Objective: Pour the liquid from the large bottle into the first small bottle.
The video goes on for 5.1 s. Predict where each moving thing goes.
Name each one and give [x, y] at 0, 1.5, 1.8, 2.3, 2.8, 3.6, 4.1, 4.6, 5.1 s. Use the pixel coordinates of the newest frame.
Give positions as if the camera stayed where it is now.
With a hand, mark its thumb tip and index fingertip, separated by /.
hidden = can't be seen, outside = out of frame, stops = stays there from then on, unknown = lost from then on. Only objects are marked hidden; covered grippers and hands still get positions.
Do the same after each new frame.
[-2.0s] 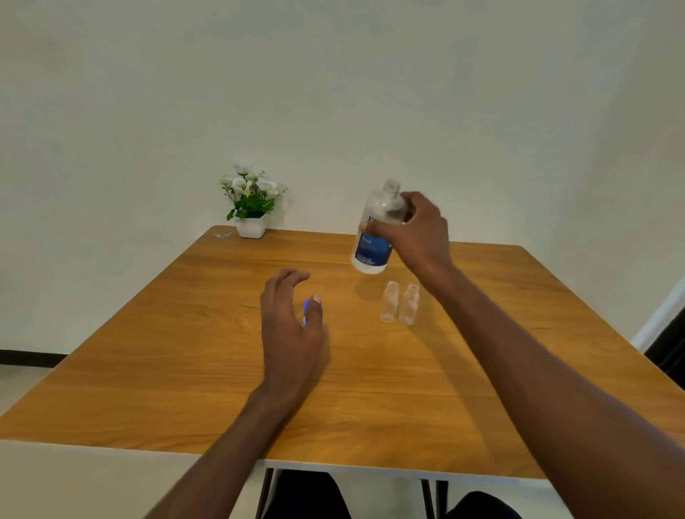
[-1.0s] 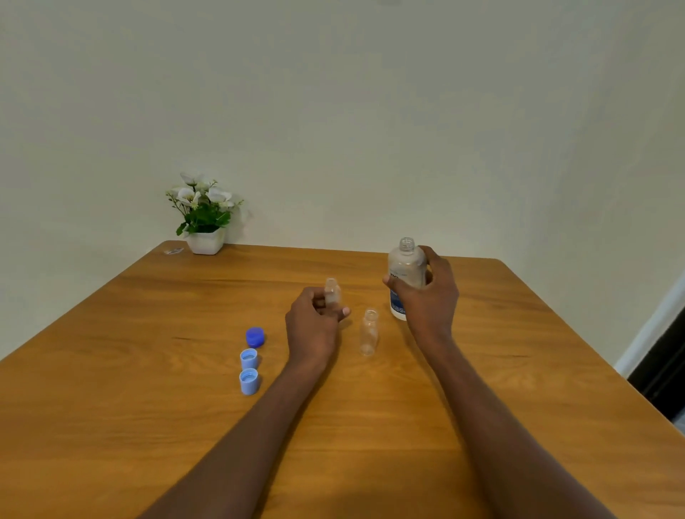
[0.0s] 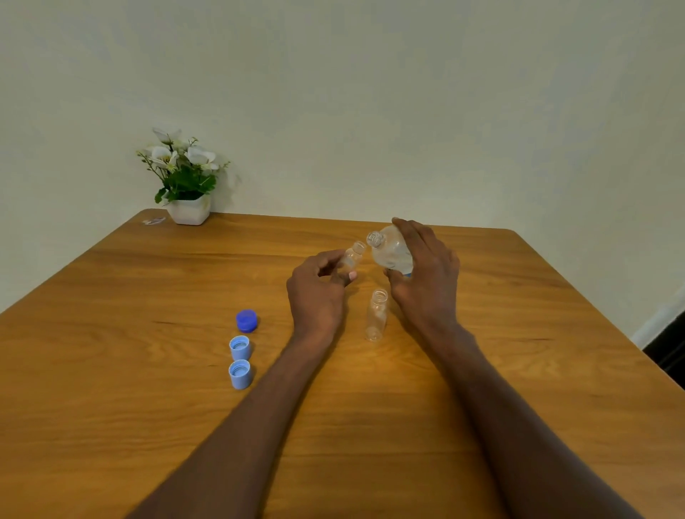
left hand: [353, 270]/[342, 248] [356, 279]/[346, 257] [356, 280]/[346, 259] stops
right hand: [386, 271]/[399, 220] [403, 279]/[393, 227] stops

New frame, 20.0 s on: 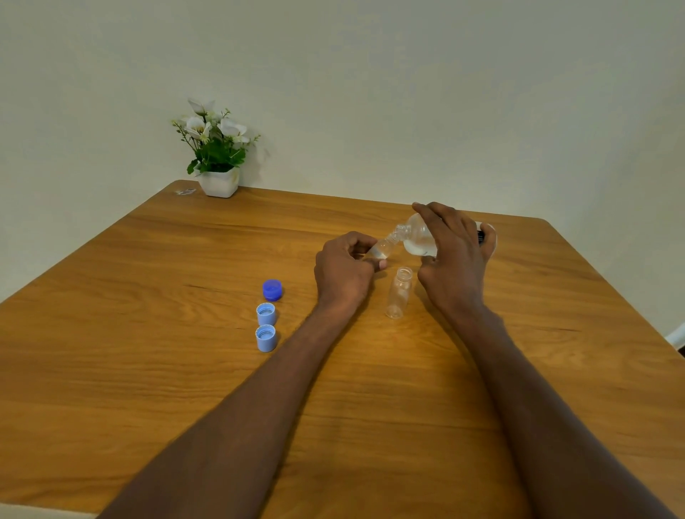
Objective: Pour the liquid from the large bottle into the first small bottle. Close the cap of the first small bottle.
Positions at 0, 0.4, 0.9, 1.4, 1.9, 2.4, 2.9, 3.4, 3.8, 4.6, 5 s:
light blue cap: [265, 314] [265, 314] [265, 314] [265, 314] [265, 314] [265, 314] [283, 270] [430, 185] [405, 212] [398, 219] [396, 225]
left hand: [386, 262]/[377, 244] [387, 259]/[375, 243] [385, 259]/[373, 244] [383, 260]/[370, 243] [352, 269]/[343, 240] [214, 311]/[235, 281] [223, 281]/[238, 252] [354, 270]/[351, 225] [380, 256]/[375, 236] [393, 251]/[392, 226] [393, 251]/[392, 228]
right hand: [431, 264]/[421, 206] [426, 263]/[426, 203] [421, 230]/[463, 196] [417, 240]/[460, 210] [439, 228]/[488, 198] [289, 298]/[253, 284] [290, 280]/[278, 256] [431, 195]/[430, 172] [405, 218]/[412, 203] [402, 227]/[404, 203] [404, 227]/[401, 206]

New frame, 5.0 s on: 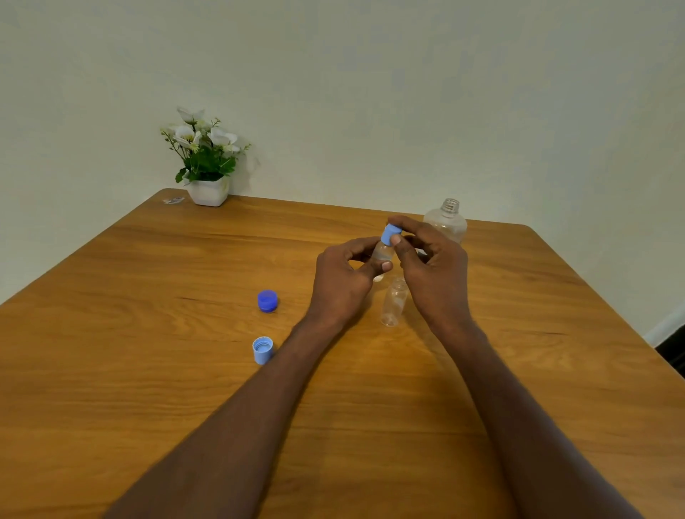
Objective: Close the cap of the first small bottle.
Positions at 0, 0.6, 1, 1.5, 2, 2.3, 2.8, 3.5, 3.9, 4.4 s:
small clear bottle: [382, 258] [383, 260] [383, 260] [384, 260] [383, 259] [383, 260] [382, 260] [383, 260] [369, 238] [367, 237]
light blue cap: [391, 234] [392, 236] [392, 236] [393, 236] [393, 236] [393, 238] [391, 238] [393, 238] [359, 211] [347, 224]
left hand: [388, 260]/[386, 237] [390, 263]/[386, 238] [390, 263]/[388, 239] [390, 263]/[389, 241] [389, 264]/[388, 242] [388, 261]/[388, 243] [388, 262]/[386, 242] [389, 264]/[389, 240] [373, 240]/[366, 227] [361, 224]/[368, 225]
right hand: [399, 236]/[395, 216] [392, 242]/[416, 204] [389, 244]/[418, 203] [388, 242]/[420, 200] [389, 240]/[426, 195] [384, 242]/[421, 200] [387, 244]/[416, 203] [387, 242]/[414, 207] [381, 250]/[386, 220] [380, 250]/[383, 226]

